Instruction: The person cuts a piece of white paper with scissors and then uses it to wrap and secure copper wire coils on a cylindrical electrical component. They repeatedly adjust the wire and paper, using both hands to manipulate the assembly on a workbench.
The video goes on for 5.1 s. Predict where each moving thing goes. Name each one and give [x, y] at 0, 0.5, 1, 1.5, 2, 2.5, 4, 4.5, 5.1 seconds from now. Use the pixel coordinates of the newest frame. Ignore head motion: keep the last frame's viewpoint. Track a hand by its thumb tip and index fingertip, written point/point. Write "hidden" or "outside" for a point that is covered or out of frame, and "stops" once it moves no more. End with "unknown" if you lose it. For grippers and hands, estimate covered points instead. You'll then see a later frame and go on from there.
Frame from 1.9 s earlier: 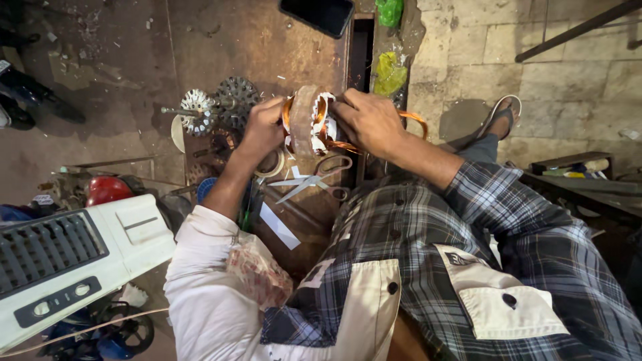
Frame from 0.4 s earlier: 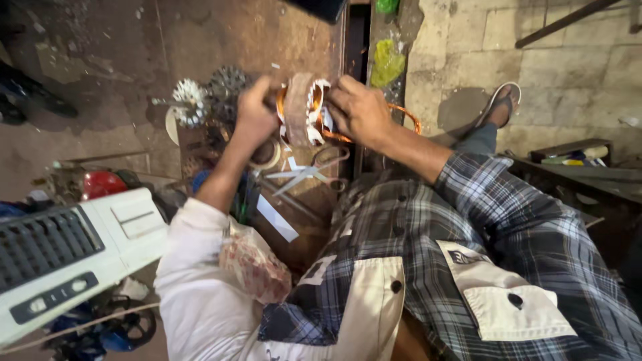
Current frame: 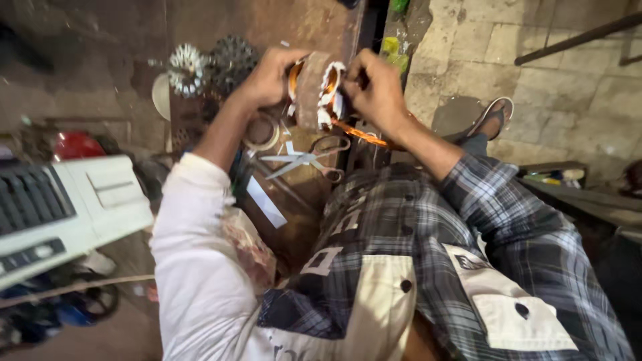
metal scissors: [306, 158] [296, 166] [322, 161] [335, 160] [330, 163] [315, 161] [305, 138] stops
small white paper piece: hidden hidden hidden [305, 170] [301, 162] [296, 153] [347, 87] [347, 81] [348, 80]
left hand: [310, 82]/[319, 57] [262, 167]/[257, 162] [302, 186]/[286, 173] [332, 191]/[320, 182] [317, 187]/[310, 183] [290, 161]/[288, 157] [264, 98]/[257, 81] [294, 104]/[285, 70] [301, 66]/[315, 54]
right hand: [346, 77]/[355, 72] [329, 182]/[309, 155] [351, 183]/[333, 153] [361, 193]/[340, 168] [356, 190]/[333, 167] [336, 198]/[319, 159] [356, 94]/[356, 86] [345, 103]/[350, 92] [349, 101]/[349, 89]

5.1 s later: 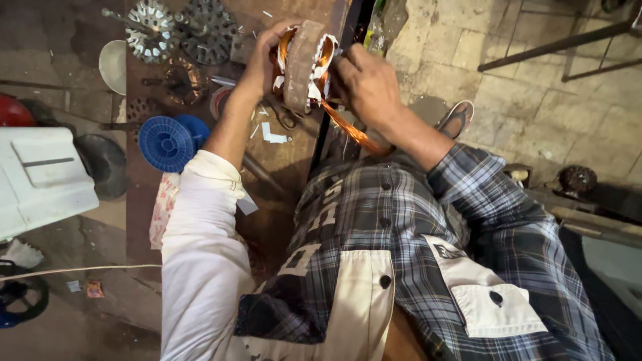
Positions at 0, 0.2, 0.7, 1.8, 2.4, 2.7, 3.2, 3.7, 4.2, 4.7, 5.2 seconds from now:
loop of copper wire: [355, 131] [355, 131] [355, 131] [369, 88] [384, 81] [379, 77] [396, 68] [397, 70] [394, 77] [386, 82] [380, 79]
left hand: [285, 36]/[301, 24] [281, 45]/[289, 30] [281, 43]/[290, 35] [270, 78]/[282, 64] [284, 83]/[292, 68] [299, 83]/[305, 69] [287, 74]/[294, 61] [289, 71]/[296, 57] [269, 66]/[283, 57] [273, 71]/[288, 59] [263, 139]/[265, 120]
right hand: [337, 76]/[338, 62] [335, 75]/[333, 60] [347, 78]/[338, 60] [368, 121]/[362, 107] [409, 118]/[397, 105] [398, 106]/[386, 76] [341, 91]/[339, 75] [330, 83]/[337, 76] [328, 80]/[330, 71] [331, 81]/[333, 71] [322, 150]/[310, 145]

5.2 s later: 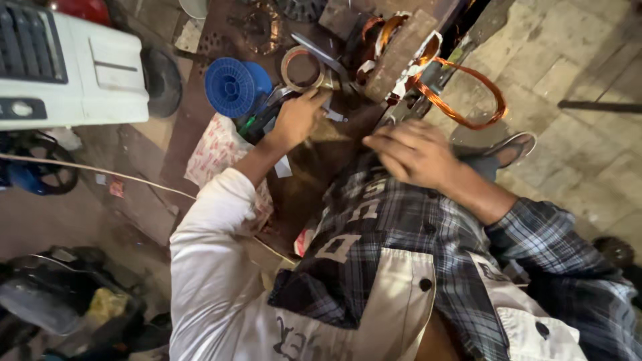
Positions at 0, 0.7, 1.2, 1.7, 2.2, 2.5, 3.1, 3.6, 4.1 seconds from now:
metal scissors: [336, 67] [336, 62] [327, 105] [325, 116] [329, 111] [337, 78] [366, 95] stops
small white paper piece: [327, 103] [302, 94] [295, 98] [303, 92] [311, 103] [318, 102] [376, 150] [420, 73] [414, 72]
left hand: [320, 114]/[328, 95] [312, 105]/[305, 88] [298, 102]/[293, 94] [298, 100]/[298, 88] [310, 103]/[309, 94] [315, 106]/[315, 94] [362, 149]/[365, 141] [378, 40]/outside [385, 54]/outside
right hand: [381, 150]/[372, 141] [346, 107]/[357, 81] [353, 158]/[345, 112] [341, 162]/[336, 110] [346, 150]/[336, 104] [348, 125]/[340, 91] [388, 156]/[388, 145] [415, 95]/[422, 82] [417, 92]/[426, 83]

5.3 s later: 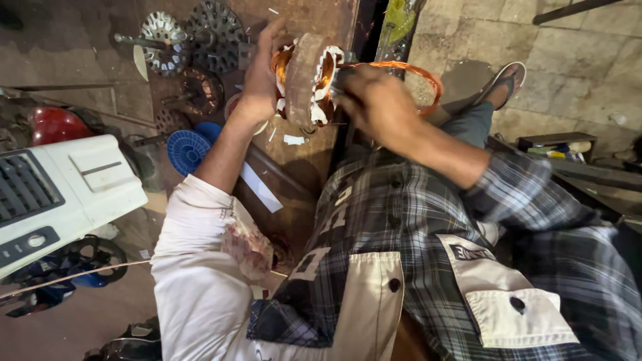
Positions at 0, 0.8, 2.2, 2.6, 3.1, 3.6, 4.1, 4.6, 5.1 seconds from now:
loop of copper wire: [401, 86] [397, 82] [399, 83] [400, 86] [405, 84] [373, 89] [377, 64] [347, 112] [335, 95]
left hand: [303, 76]/[282, 23] [298, 76]/[271, 15] [294, 72]/[295, 34] [286, 82]/[290, 64] [291, 92]/[290, 68] [277, 77]/[282, 83] [297, 87]/[302, 72] [288, 82]/[292, 73] [272, 67]/[281, 46]
right hand: [341, 101]/[344, 89] [353, 113]/[335, 86] [369, 115]/[362, 84] [425, 133]/[414, 116] [470, 131]/[454, 121] [378, 150]/[375, 132] [347, 104]/[350, 88] [354, 90]/[346, 61] [336, 83]/[339, 69]

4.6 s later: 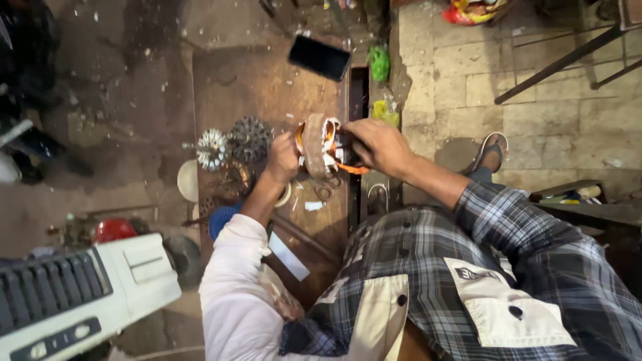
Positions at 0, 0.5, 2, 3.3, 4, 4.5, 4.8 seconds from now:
loop of copper wire: [353, 163] [342, 154] [343, 155] [362, 131] [361, 131] [357, 133] [350, 135]
left hand: [306, 153]/[308, 146] [294, 141]/[299, 125] [287, 136]/[285, 131] [315, 159]/[301, 130] [315, 158]/[311, 141] [309, 157]/[311, 144] [302, 157]/[310, 141]
right hand: [354, 144]/[344, 124] [340, 142]/[341, 133] [350, 143]/[340, 131] [351, 157]/[347, 149] [342, 157]/[346, 149] stops

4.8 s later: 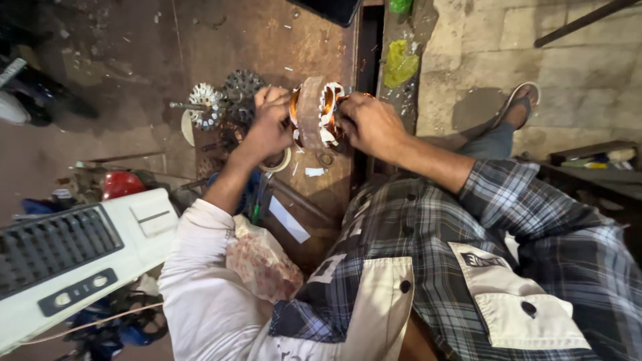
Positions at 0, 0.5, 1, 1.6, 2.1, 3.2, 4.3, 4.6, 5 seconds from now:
loop of copper wire: [351, 101] [361, 108] [366, 113] [371, 119] [373, 133] [347, 116] [337, 116] [334, 117] [330, 114]
left hand: [298, 124]/[306, 105] [319, 151]/[307, 109] [340, 161]/[305, 143] [374, 154]/[384, 134] [412, 148]/[397, 131] [276, 126]/[274, 120] [308, 111]/[312, 92] [313, 111]/[314, 89] [312, 108]/[309, 81]
right hand: [343, 124]/[343, 115] [379, 135]/[375, 119] [407, 136]/[381, 125] [402, 94]/[388, 96] [382, 109]/[359, 120] [347, 131]/[355, 107] [345, 117]/[334, 99] [338, 114]/[337, 99] [338, 117]/[338, 102]

